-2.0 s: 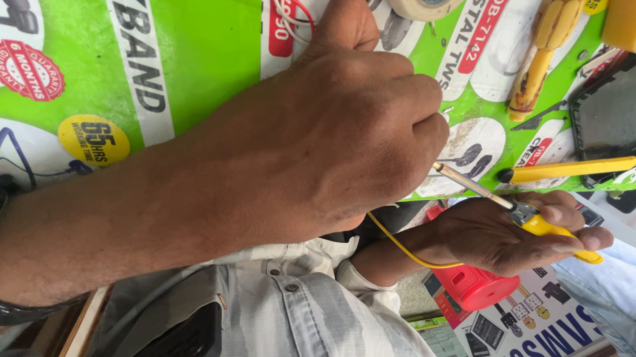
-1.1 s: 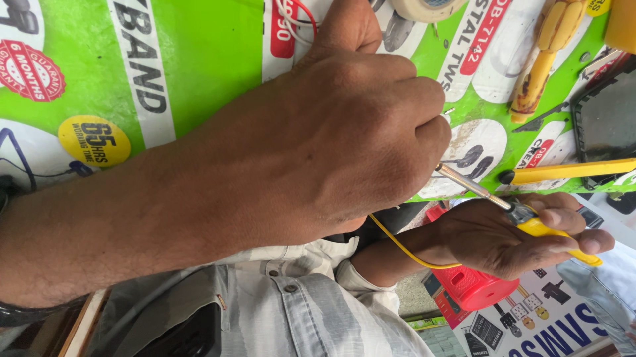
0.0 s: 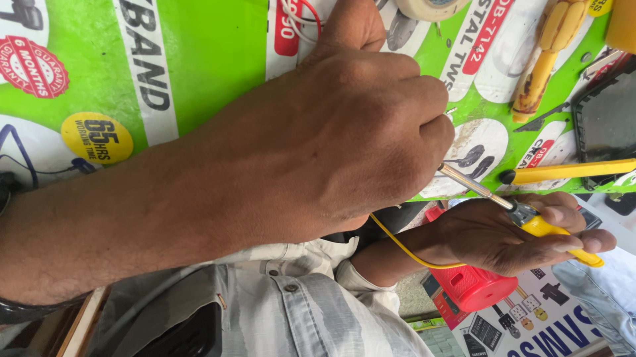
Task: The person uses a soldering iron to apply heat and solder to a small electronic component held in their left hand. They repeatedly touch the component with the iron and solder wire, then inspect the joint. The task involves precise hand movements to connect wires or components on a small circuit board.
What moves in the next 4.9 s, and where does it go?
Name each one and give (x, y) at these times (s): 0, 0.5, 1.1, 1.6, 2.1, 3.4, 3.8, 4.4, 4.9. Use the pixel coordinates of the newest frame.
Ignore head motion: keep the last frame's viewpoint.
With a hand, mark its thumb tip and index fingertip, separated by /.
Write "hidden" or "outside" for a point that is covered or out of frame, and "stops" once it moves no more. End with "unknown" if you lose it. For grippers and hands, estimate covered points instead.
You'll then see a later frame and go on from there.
yellow soldering iron: (532, 222) (532, 223) (534, 225) (532, 229) (530, 228) (545, 237) (535, 232) (540, 231) (600, 263)
left hand: (394, 152)/(377, 163) (390, 157)/(380, 164) (384, 164)/(380, 161) (387, 159)/(378, 162) (387, 160)/(377, 163) (384, 183)/(382, 166) (391, 176)/(382, 164) (394, 178)/(389, 163) (409, 350)/(406, 341)
right hand: (572, 252)/(599, 228) (571, 245)/(586, 233) (578, 240)/(583, 230) (580, 244)/(594, 237) (579, 240)/(592, 236) (589, 257)/(599, 236) (591, 254)/(595, 235) (592, 253)/(593, 234) outside

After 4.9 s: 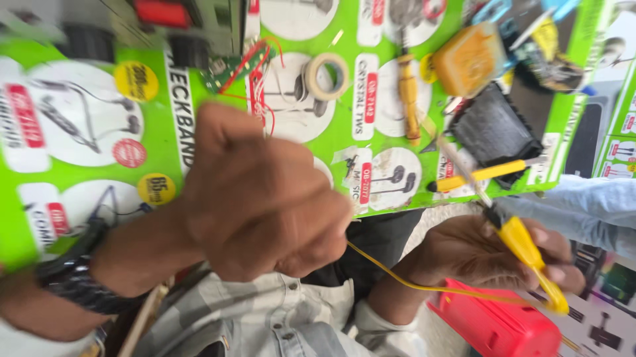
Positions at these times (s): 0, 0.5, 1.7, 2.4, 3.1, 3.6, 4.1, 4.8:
yellow soldering iron: (508, 228) outside hidden (125, 159) stops
yellow-handled screwdriver: (407, 84) (407, 84) (407, 84) (407, 84) (407, 84) (433, 66) (532, 133) (442, 203)
left hand: (342, 216)/(336, 201) outside unknown

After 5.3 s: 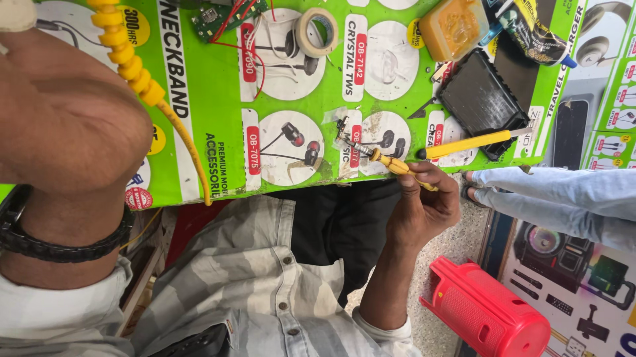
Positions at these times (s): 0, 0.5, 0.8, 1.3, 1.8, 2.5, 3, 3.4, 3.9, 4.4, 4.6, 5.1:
yellow soldering iron: (105, 8) (105, 8) (105, 8) (105, 8) (105, 8) (105, 8) (105, 8) (105, 8) (105, 8) (105, 8) (105, 8) outside
small white solder wire spool: (14, 14) (12, 21) (18, 24) hidden hidden hidden hidden hidden hidden hidden outside outside
yellow-handled screwdriver: (394, 165) (386, 163) (388, 163) (387, 165) (385, 171) (391, 159) (387, 158) (386, 160) (393, 157) (428, 106) (405, 47) (399, 52)
left hand: (63, 58)/(72, 60) (62, 58)/(72, 60) (65, 59)/(71, 57) (62, 51)/(68, 51) (69, 53)/(69, 48) (73, 55)/(74, 50) (75, 56)/(72, 49) (76, 55)/(73, 48) (70, 57)/(64, 46) (16, 20)/(15, 6) outside outside
right hand: (406, 174)/(423, 176) (395, 174)/(410, 182) (396, 173)/(408, 182) (395, 176)/(396, 188) (386, 188)/(390, 199) (415, 164)/(414, 159) (404, 166)/(409, 163) (400, 167)/(407, 165) (408, 166)/(413, 162) (442, 130)/(451, 126) (419, 83)/(429, 73) unknown

